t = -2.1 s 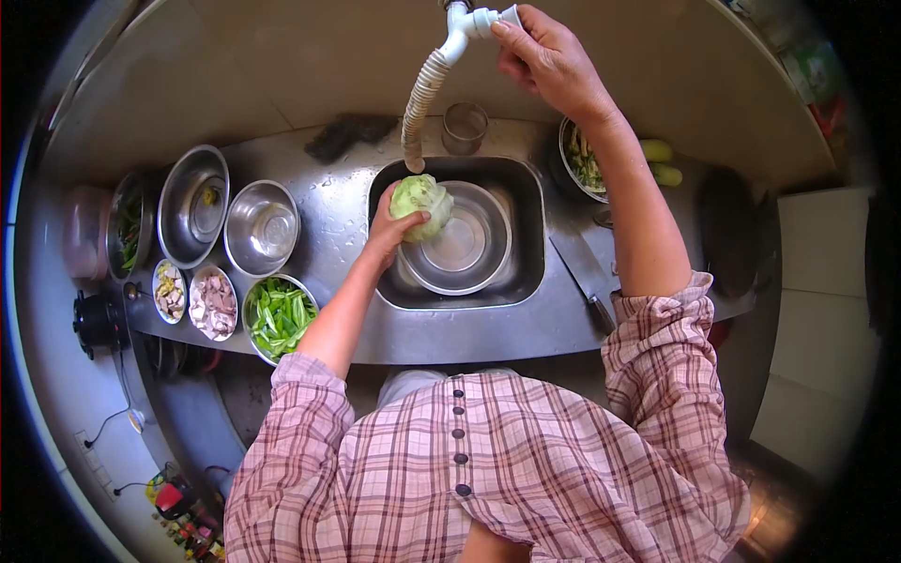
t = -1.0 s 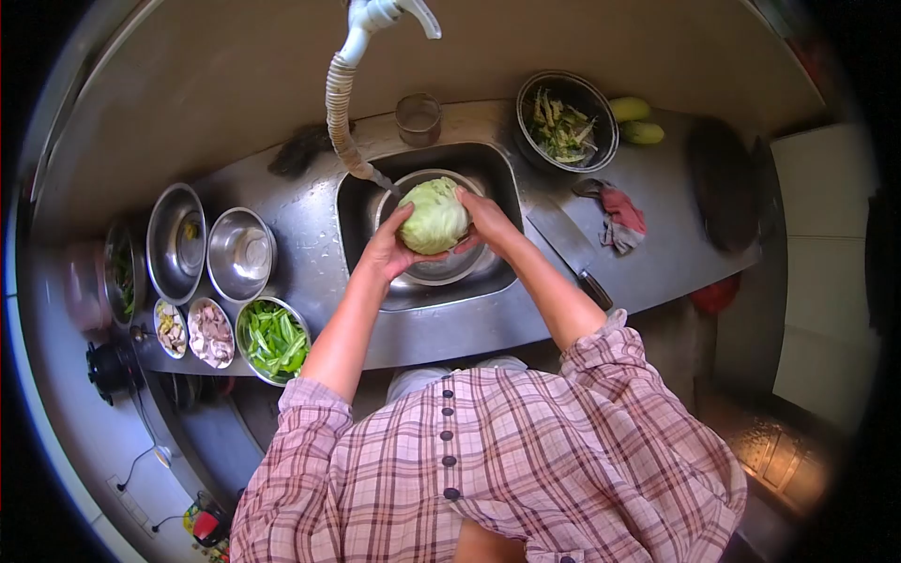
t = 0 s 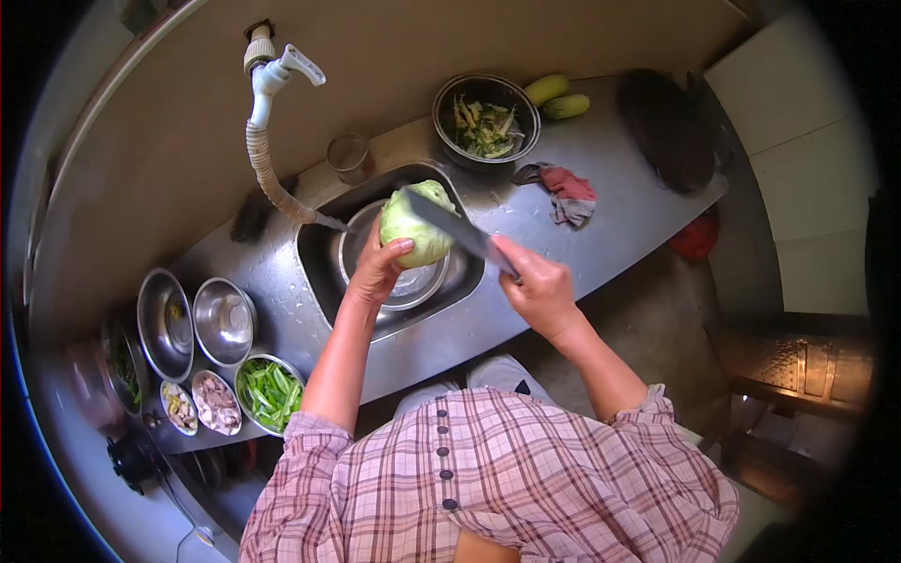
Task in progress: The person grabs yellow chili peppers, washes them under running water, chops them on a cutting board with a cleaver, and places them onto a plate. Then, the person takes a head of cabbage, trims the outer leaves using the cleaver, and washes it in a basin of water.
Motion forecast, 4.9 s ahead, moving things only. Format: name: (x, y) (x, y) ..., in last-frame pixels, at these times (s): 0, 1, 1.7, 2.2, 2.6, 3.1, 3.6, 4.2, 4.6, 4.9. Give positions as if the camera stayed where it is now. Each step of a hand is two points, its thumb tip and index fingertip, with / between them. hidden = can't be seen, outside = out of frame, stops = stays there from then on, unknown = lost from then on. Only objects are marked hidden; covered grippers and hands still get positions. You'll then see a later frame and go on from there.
head of cabbage: (418, 225) (479, 169) (496, 149) (489, 151) (491, 167) (494, 178) (497, 147) (504, 143) (507, 148) (496, 155)
steel cleaver: (453, 228) (547, 112) (565, 86) (596, 95) (584, 76) (607, 91) (607, 84) (630, 77) (594, 91) (573, 94)
left hand: (405, 241)/(403, 207) (480, 183)/(451, 151) (507, 169)/(467, 132) (446, 156)/(470, 153) (450, 160)/(480, 148) (487, 150)/(522, 150) (470, 137)/(515, 131) (473, 128)/(491, 127) (481, 136)/(499, 131) (479, 148)/(483, 143)
right hand: (503, 271)/(502, 238) (553, 168)/(542, 146) (564, 150)/(553, 129) (567, 168)/(552, 134) (566, 156)/(556, 130) (571, 164)/(560, 132) (573, 160)/(569, 148) (585, 164)/(584, 128) (566, 159)/(561, 128) (557, 162)/(555, 156)

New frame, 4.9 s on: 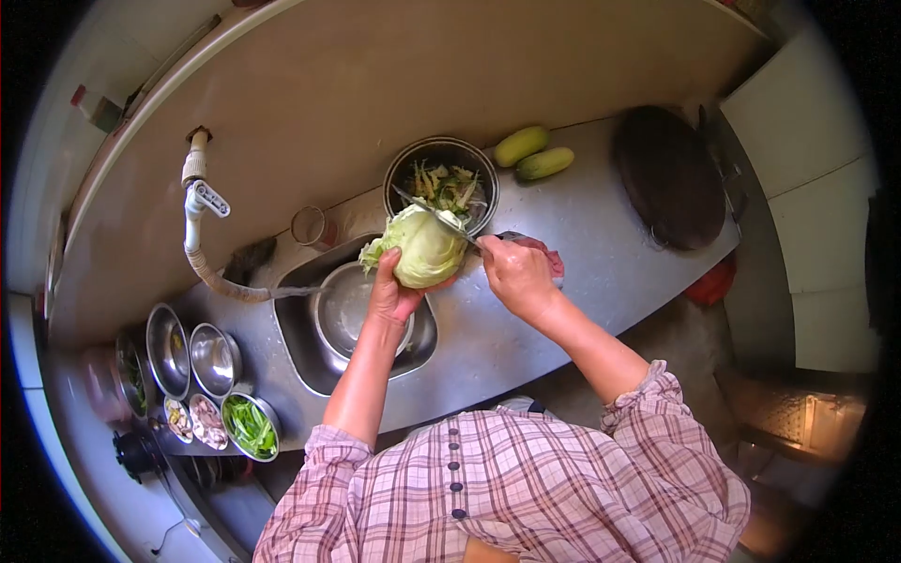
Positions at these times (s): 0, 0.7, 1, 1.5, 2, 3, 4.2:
head of cabbage: (424, 248) (408, 286) (380, 305) (373, 303) (356, 288) (397, 247) (411, 234)
steel cleaver: (441, 220) (301, 102) (167, 163) (186, 170) (374, 348) (424, 227) (432, 212)
left hand: (395, 248)/(419, 229) (379, 293)/(408, 267) (354, 315)/(381, 285) (354, 317)/(368, 283) (337, 315)/(355, 279) (387, 281)/(382, 228) (387, 244)/(406, 211)
right hand: (487, 257)/(487, 249) (320, 191)/(318, 170) (207, 208)/(197, 165) (191, 208)/(204, 203) (442, 336)/(406, 309) (472, 257)/(475, 255) (470, 232)/(471, 232)

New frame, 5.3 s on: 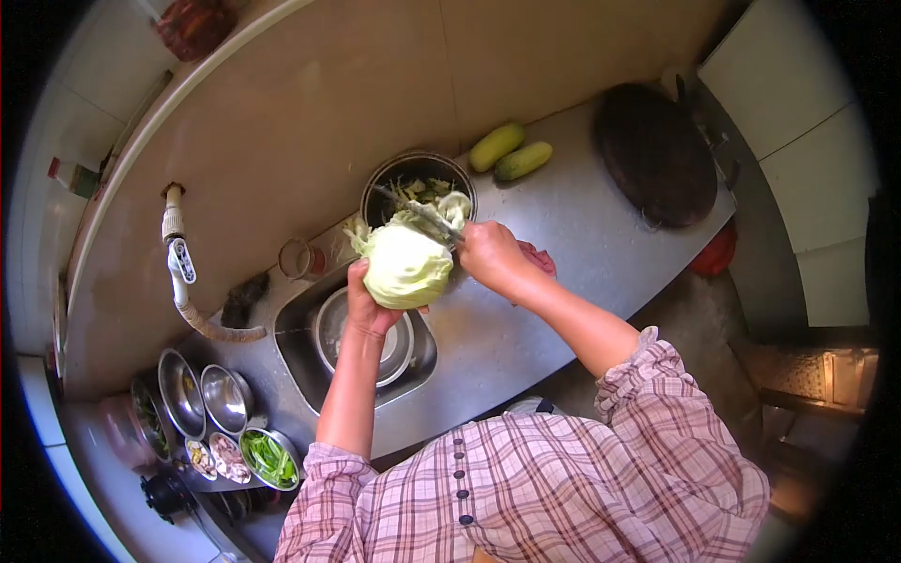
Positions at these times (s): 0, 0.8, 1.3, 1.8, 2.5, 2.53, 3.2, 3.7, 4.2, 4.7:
head of cabbage: (407, 265) (382, 254) (386, 272) (385, 272) (399, 274) (401, 274) (393, 268) (390, 252) (382, 274) (389, 257)
steel cleaver: (422, 215) (393, 285) (433, 219) (412, 242) (472, 227) (471, 225) (412, 276) (386, 301) (413, 212) (374, 300)
left hand: (365, 257)/(405, 240) (367, 268)/(395, 253) (360, 264)/(404, 250) (363, 264)/(405, 249) (373, 265)/(406, 250) (374, 266)/(407, 251) (342, 266)/(391, 243) (350, 270)/(384, 246) (334, 274)/(385, 248) (350, 279)/(378, 261)
right hand: (462, 244)/(464, 240) (457, 266)/(445, 250) (478, 246)/(477, 240) (454, 249)/(463, 245) (460, 280)/(464, 265) (458, 280)/(462, 264) (472, 281)/(458, 255) (459, 279)/(435, 253) (467, 250)/(456, 235) (451, 275)/(433, 255)

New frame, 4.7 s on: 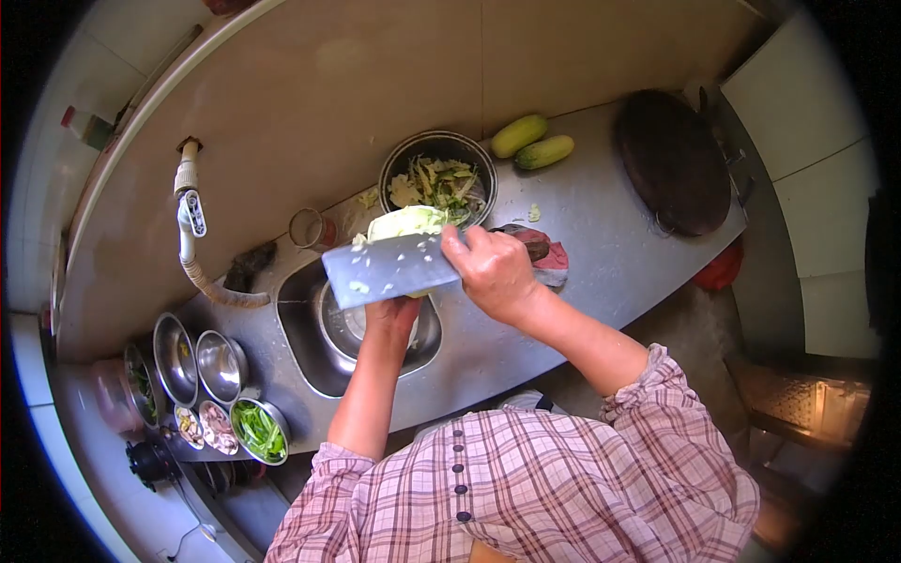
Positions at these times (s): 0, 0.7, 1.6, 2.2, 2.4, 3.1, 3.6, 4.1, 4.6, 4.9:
head of cabbage: (405, 231) (377, 249) (378, 261) (423, 248) (442, 235) (505, 216) (437, 233) (382, 245) (383, 255) (380, 274)
steel cleaver: (394, 267) (489, 304) (498, 316) stops
ragged cabbage leaf: hidden hidden hidden (354, 230) (353, 219) (433, 174) (415, 179) stops
large cabbage leaf: hidden hidden hidden hidden hidden hidden hidden (399, 241) (435, 194) (467, 136)
left hand: (364, 249)/(394, 235) (335, 250)/(388, 224) (336, 255)/(372, 235) (365, 232)/(380, 218) (365, 219)/(389, 219) (444, 173)/(414, 181) (391, 211)/(415, 201) (345, 233)/(376, 226) (330, 250)/(374, 228) (323, 264)/(366, 235)
right hand: (471, 253)/(454, 231) (531, 325)/(524, 301) (517, 202)/(518, 193) (434, 254)/(440, 208) (481, 233)/(452, 210) (569, 198)/(491, 188) (463, 167)/(444, 198) (408, 272)/(417, 250) (462, 169)/(470, 170) (479, 125)/(485, 126)

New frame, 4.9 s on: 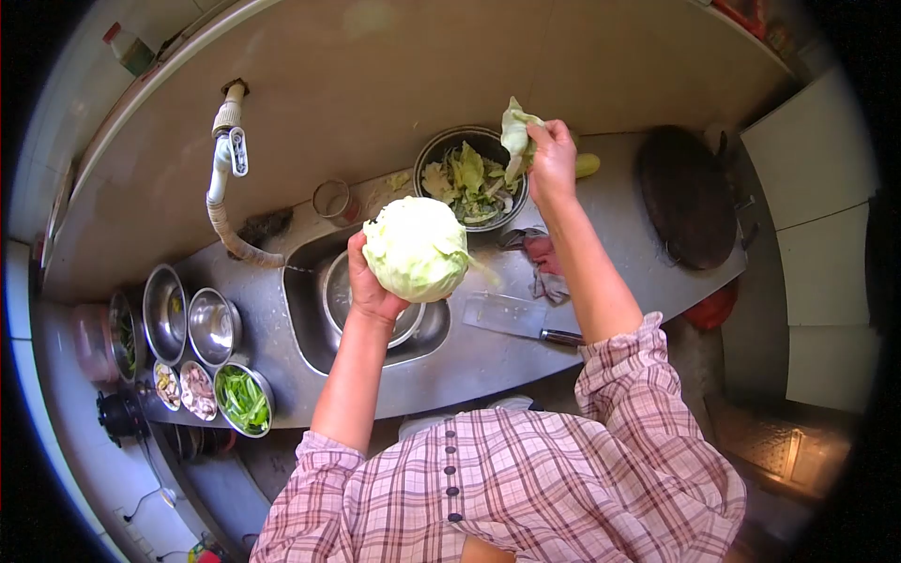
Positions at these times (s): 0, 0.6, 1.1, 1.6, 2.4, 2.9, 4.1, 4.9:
head of cabbage: (417, 249) (414, 249) (420, 256) (366, 275) (310, 338) (340, 306) (351, 291) (360, 282)
large cabbage leaf: (517, 135) (472, 156) (472, 156) hidden hidden hidden hidden hidden
large cabbage leaf: hidden (439, 230) (445, 214) (479, 179) stops
left hand: (362, 229)/(408, 209) (369, 225)/(410, 210) (369, 231)/(407, 217) (343, 264)/(379, 249) (281, 337)/(305, 321) (316, 298)/(338, 295) (332, 283)/(354, 290) (355, 288)/(344, 285)
right hand: (528, 127)/(533, 129) (447, 246)/(449, 218) (467, 213)/(472, 206) (502, 171)/(509, 147) (372, 324)/(370, 319) (410, 210)/(409, 185) (340, 281)/(351, 264) (365, 268)/(377, 263)

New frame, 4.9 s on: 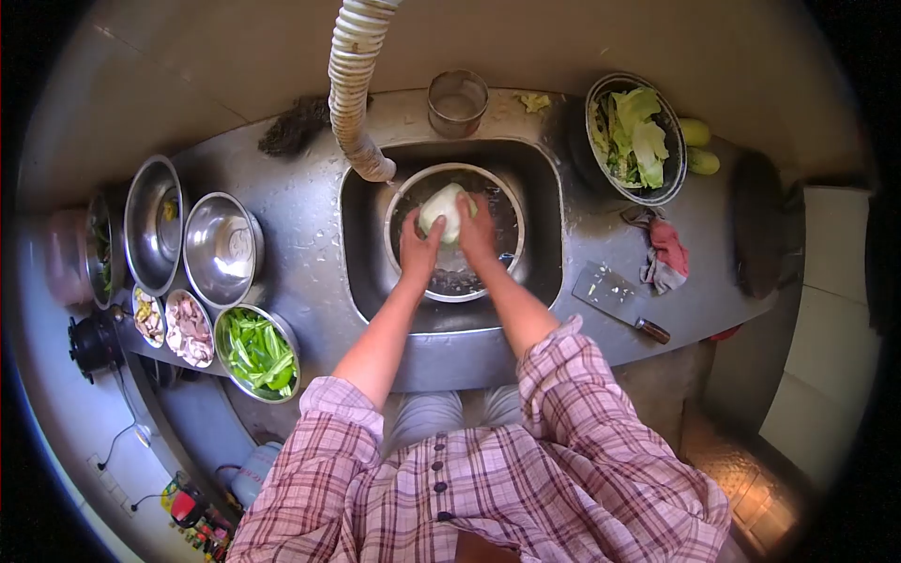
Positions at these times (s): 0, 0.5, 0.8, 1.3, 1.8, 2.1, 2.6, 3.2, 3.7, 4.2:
head of cabbage: (445, 214) (445, 230) (438, 238) (445, 237) (433, 215) (435, 216) (419, 223) (419, 223) hidden hidden
small empty steel bowl: (222, 249) (222, 249) (222, 249) (222, 249) (222, 249) (222, 249) (222, 249) (233, 225) (396, 233) (392, 229)
left hand: (437, 220)/(416, 212) (436, 211)/(423, 221) (422, 215)/(433, 228) (416, 210)/(415, 220) (399, 214)/(419, 228) (410, 216)/(411, 225) (334, 233)/(354, 228) (268, 250)/(275, 239) (365, 276)/(345, 236) (343, 264)/(333, 228)
right hand: (459, 198)/(467, 194) (471, 190)/(463, 187) (438, 217)/(441, 204) (478, 213)/(475, 208) (431, 217)/(459, 192) (462, 217)/(461, 239) (450, 233)/(441, 239) (472, 235)/(471, 231) (767, 2)/outside outside

